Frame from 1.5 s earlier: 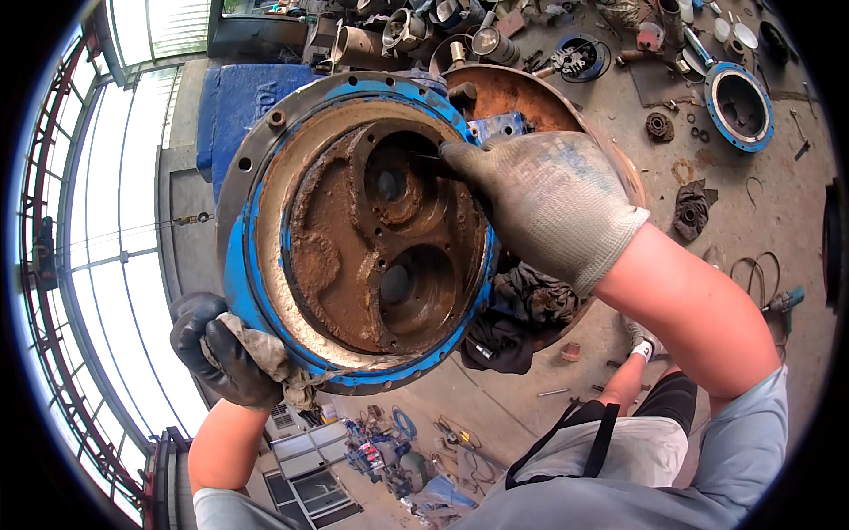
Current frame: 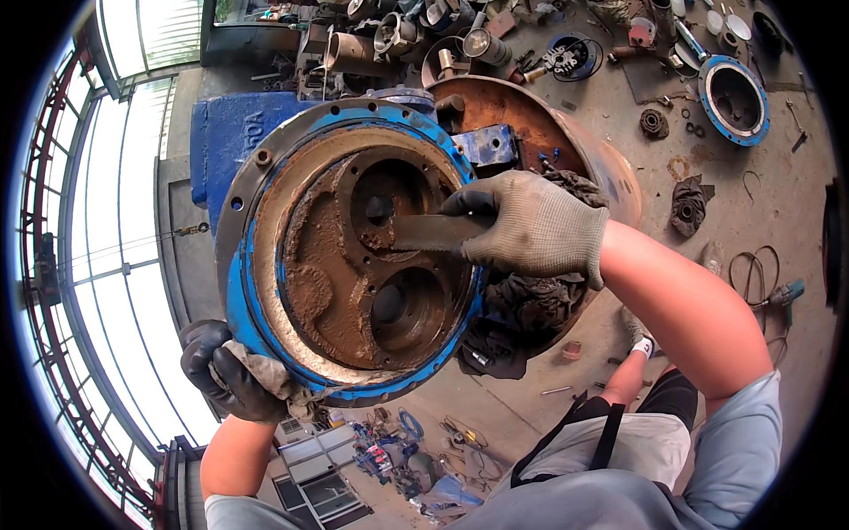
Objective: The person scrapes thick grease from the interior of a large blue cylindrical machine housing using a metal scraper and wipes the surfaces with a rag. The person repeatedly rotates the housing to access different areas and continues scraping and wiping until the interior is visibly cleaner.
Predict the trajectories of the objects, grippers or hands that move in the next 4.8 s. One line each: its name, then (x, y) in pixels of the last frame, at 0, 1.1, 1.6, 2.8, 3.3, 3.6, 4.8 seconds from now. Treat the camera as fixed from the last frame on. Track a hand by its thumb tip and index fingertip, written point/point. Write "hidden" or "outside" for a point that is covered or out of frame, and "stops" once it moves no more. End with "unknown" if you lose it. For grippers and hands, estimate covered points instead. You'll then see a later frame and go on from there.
flat metal scraper blade: (438, 233) (407, 220) (426, 199) (451, 202) (434, 174) (445, 194) (585, 220)
stained light grey rag: (269, 376) (264, 377) (270, 380) (272, 381) (273, 375) (277, 369) (252, 330)
left hand: (219, 357)/(218, 330) (216, 357)/(224, 332) (227, 359)/(226, 341) (225, 358)/(221, 344) (231, 356)/(223, 336) (241, 348)/(230, 331) (243, 305)/(214, 308)
right hand: (454, 249)/(448, 215) (421, 245)/(432, 232) (443, 219)/(453, 200) (474, 229)/(483, 205) (469, 202)/(462, 172) (467, 204)/(478, 193) (615, 224)/(596, 205)

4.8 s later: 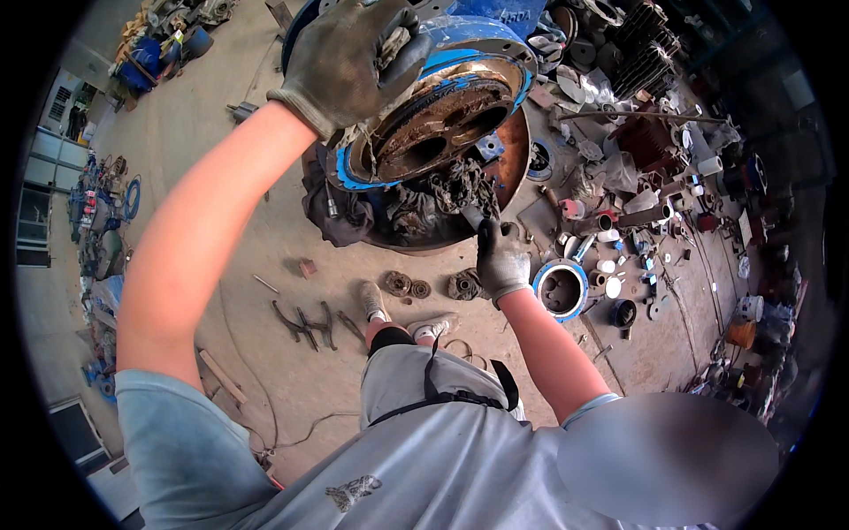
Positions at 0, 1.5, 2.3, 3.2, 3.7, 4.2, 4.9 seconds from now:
flat metal scraper blade: (475, 220) (528, 251) hidden (439, 197) (476, 208) (475, 221) (473, 237)
stained light grey rag: (395, 56) (395, 46) (384, 54) (387, 62) (387, 64) (392, 66) (378, 76)
left hand: (417, 44)/(412, 15) (415, 41)/(409, 17) (405, 47)/(399, 17) (397, 42)/(397, 19) (396, 44)/(397, 20) (400, 40)/(398, 18) (398, 36)/(390, 19)
right hand: (485, 239)/(487, 222) (482, 276)/(489, 257) (480, 239)/(494, 214) (457, 210)/(454, 198) (483, 233)/(491, 202) (487, 251)/(475, 231) (483, 248)/(473, 254)

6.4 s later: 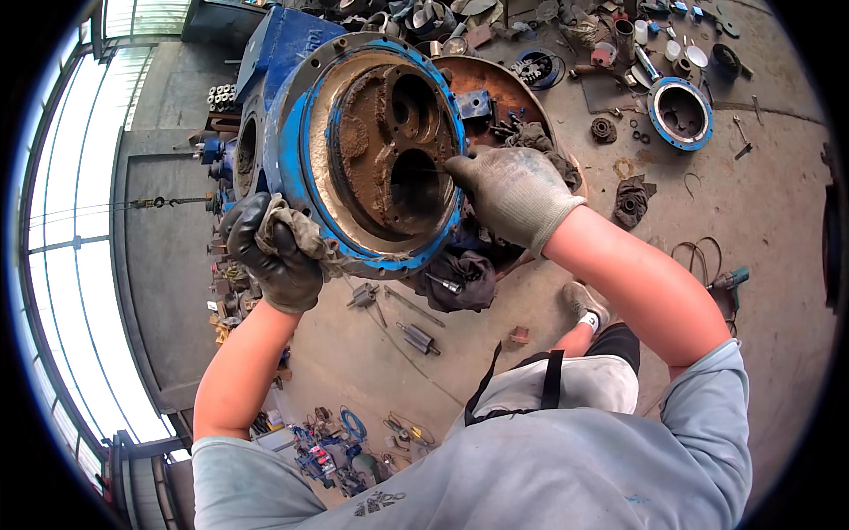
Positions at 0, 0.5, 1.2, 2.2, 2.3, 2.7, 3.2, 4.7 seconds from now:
flat metal scraper blade: (435, 170) (443, 158) (436, 192) (412, 217) (414, 213) (550, 173) (559, 169) (534, 175)
right hand: (477, 187)/(460, 172) (500, 173)/(468, 154) (479, 207)/(466, 197) (441, 218)/(454, 237) (433, 207)/(447, 240) (572, 192)/(562, 202) (595, 184)/(574, 178) (554, 188)/(551, 168)

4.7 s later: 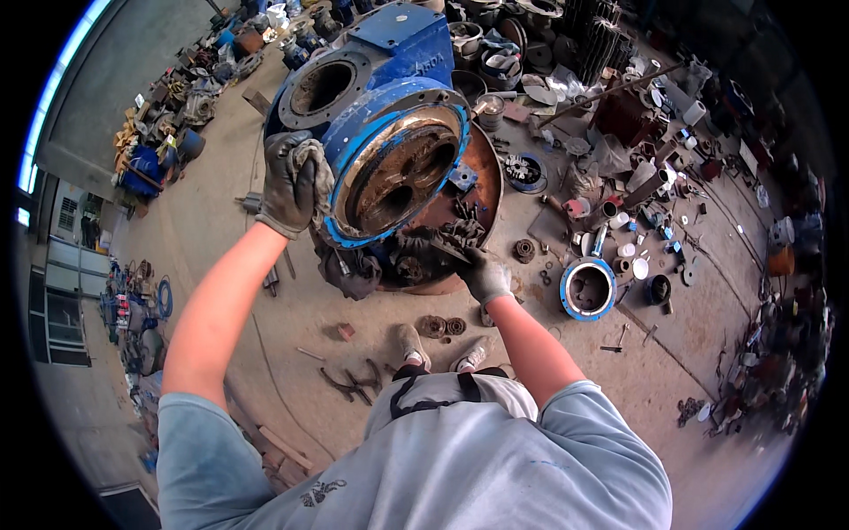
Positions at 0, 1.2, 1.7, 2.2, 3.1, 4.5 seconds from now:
flat metal scraper blade: (454, 250) (481, 156) (484, 172) stops
stained light grey rag: (314, 172) (310, 181) (315, 193) (450, 266) (640, 293) (383, 278)
left hand: (306, 161)/(302, 140) (301, 169)/(297, 149) (273, 172)/(284, 159) (475, 287)/(459, 225) (570, 306)/(549, 227) (377, 299)/(383, 284)
right hand: (458, 267)/(467, 253) (476, 187)/(485, 163) (472, 277)/(517, 206) (535, 280)/(519, 265) (685, 308)/(676, 277) (380, 232)/(386, 199)

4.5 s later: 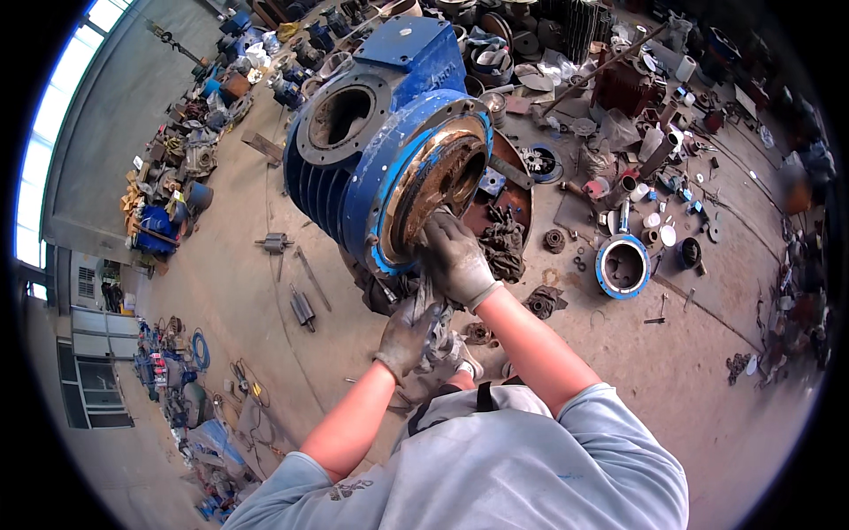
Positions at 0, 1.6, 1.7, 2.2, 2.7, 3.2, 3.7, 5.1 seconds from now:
stained light grey rag: (435, 298) (462, 296) (456, 298) (450, 322) (454, 299) (447, 311) (436, 299) (434, 271)
left hand: (432, 320)/(435, 304) (409, 348)/(412, 326) (405, 350)/(410, 322) (437, 333)/(438, 309) (444, 315)/(447, 297) (432, 332)/(439, 318) (415, 340)/(423, 326) (405, 305)/(414, 286)
right hand: (426, 253)/(426, 219) (500, 281)/(485, 260) (503, 274)/(494, 256) (440, 265)/(429, 230) (446, 248)/(438, 234) (436, 256)/(433, 243) (432, 275)/(421, 255) (459, 231)/(446, 221)

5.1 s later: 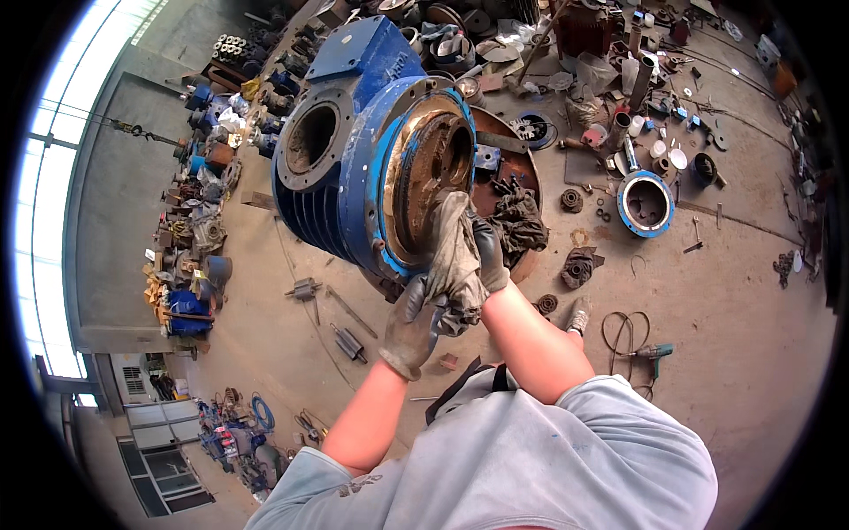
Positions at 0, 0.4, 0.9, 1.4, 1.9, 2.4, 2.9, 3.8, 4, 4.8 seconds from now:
stained light grey rag: (454, 262) (501, 285) (501, 261) (533, 251) (431, 226) (487, 249) (488, 261) (423, 233) (427, 242) (436, 257)
left hand: (436, 306)/(440, 284) (447, 317)/(456, 292) (503, 274)/(502, 235) (526, 281)/(530, 254) (382, 216)/(378, 168) (377, 228)/(393, 189) (375, 228)/(386, 194) (375, 231)/(388, 205) (376, 227)/(391, 203) (378, 229)/(387, 209)
right hand: (466, 215)/(449, 209) (548, 286)/(537, 242) (520, 279)/(514, 258) (535, 281)/(545, 226) (432, 222)/(435, 203) (424, 236)/(416, 225) (422, 243)/(420, 225) (431, 236)/(430, 218) (422, 242)/(419, 214) (428, 247)/(419, 218)

